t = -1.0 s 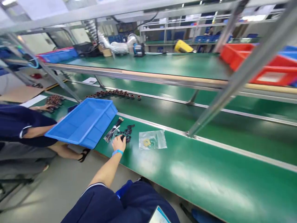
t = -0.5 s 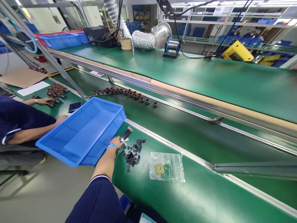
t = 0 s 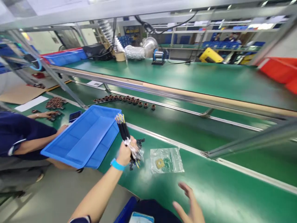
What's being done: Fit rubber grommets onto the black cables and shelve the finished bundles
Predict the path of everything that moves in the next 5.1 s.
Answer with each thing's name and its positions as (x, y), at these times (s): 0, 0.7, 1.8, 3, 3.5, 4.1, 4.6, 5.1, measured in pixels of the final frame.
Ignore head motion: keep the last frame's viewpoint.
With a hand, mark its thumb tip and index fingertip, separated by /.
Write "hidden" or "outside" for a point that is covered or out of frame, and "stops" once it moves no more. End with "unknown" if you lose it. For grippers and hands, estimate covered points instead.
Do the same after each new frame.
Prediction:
tied bundle of black cables: (127, 140) outside outside outside hidden outside hidden hidden
left hand: (137, 139)/(134, 143) outside (163, 194)/(160, 202) unknown
right hand: (165, 200)/(173, 179) outside unknown

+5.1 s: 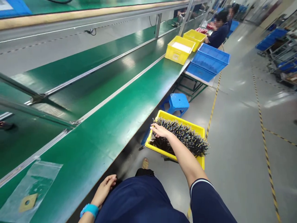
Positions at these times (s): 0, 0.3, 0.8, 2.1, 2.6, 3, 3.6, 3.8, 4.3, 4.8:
clear zip bag with a yellowish square plate: (32, 192) (32, 192) (32, 192) (40, 192) (45, 191) (50, 190) (56, 183) (36, 190) (39, 193) (40, 194)
left hand: (116, 175)/(117, 176) (112, 181)/(113, 183) outside outside/(36, 222) outside (25, 217)/(27, 218) (36, 204)/(40, 207) (30, 210)/(33, 204) (22, 216)/(29, 207) (27, 202)/(23, 208)
right hand: (151, 127)/(151, 126) (152, 131)/(152, 127) (103, 170)/(107, 159) (25, 217)/(29, 206) (28, 201)/(39, 189) (57, 174)/(61, 170) (32, 186)/(47, 178) (15, 197)/(37, 185) (29, 207)/(24, 208) (36, 173)/(36, 175)

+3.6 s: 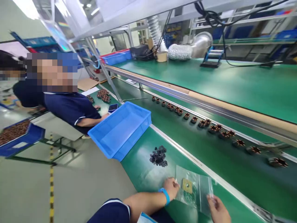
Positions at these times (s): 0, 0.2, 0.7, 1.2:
clear zip bag with a yellowish square plate: (194, 189) (187, 173) (182, 170) (184, 174)
left hand: (179, 180)/(177, 182) (183, 186)/(182, 180) (172, 170)/(174, 168) (181, 172)/(178, 172)
right hand: (205, 190)/(206, 192) (198, 180)/(196, 181) (180, 178)/(177, 171) (202, 172)/(197, 169)

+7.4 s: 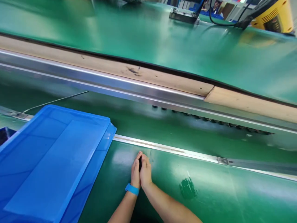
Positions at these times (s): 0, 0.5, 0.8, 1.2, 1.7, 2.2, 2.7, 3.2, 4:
pile of black rubber grommets: (140, 164) (136, 166) (125, 175) (118, 199) (143, 193) (164, 217) outside outside outside
left hand: (139, 161)/(141, 154) (132, 159)/(133, 158) (120, 167)/(122, 166) (115, 187)/(116, 185) (142, 178)/(144, 177) (150, 206)/(160, 185) (153, 217)/(163, 185) (161, 204)/(171, 203) (145, 200)/(152, 198)
right hand: (143, 156)/(139, 153) (147, 157)/(142, 150) (138, 189)/(144, 168) (138, 174)/(143, 177) (152, 179)/(149, 180) (182, 201)/(165, 185) outside/(166, 222) outside/(179, 218) outside/(147, 203)

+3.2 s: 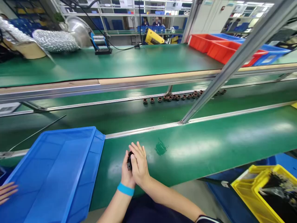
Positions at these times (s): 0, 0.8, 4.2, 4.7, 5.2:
pile of black rubber grommets: (130, 161) (123, 169) hidden hidden hidden
left hand: (129, 152)/(133, 148) (126, 162)/(128, 157) unknown
right hand: (134, 155)/(129, 146) (120, 169)/(121, 156) unknown

